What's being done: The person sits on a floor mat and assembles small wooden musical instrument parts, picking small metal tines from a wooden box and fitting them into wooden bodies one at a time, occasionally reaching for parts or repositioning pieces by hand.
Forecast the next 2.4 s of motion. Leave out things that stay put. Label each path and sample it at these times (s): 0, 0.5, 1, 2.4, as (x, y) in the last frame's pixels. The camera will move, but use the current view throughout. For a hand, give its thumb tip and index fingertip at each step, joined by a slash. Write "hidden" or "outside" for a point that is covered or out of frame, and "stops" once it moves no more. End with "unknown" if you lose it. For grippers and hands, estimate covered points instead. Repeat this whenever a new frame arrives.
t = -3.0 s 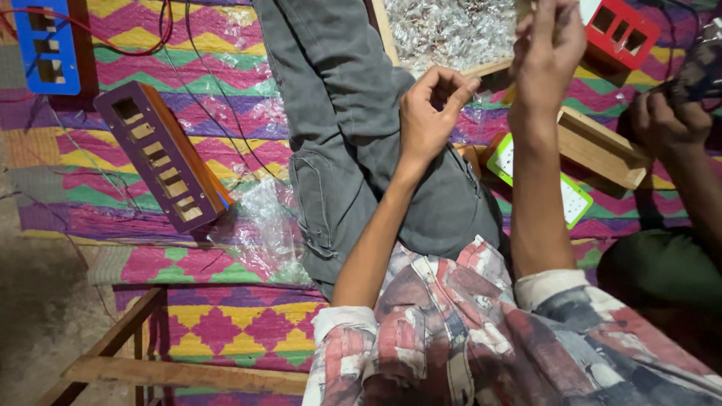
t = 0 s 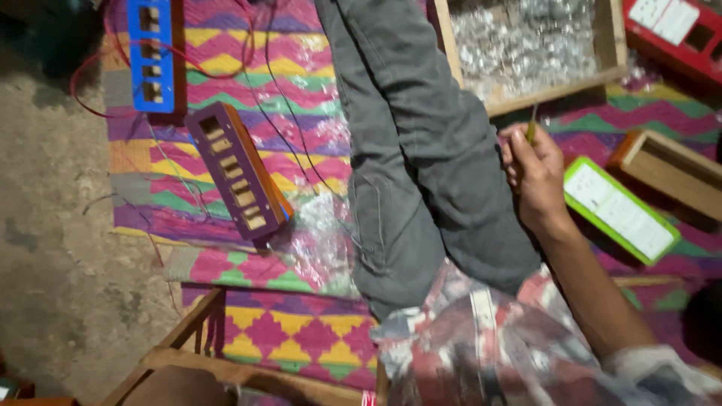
small yellow-handled screwdriver: (531, 127) (534, 124) (531, 117) (554, 68)
right hand: (516, 132)/(506, 137) (518, 128)/(509, 134) (516, 121)/(505, 127) (522, 63)/(527, 47)

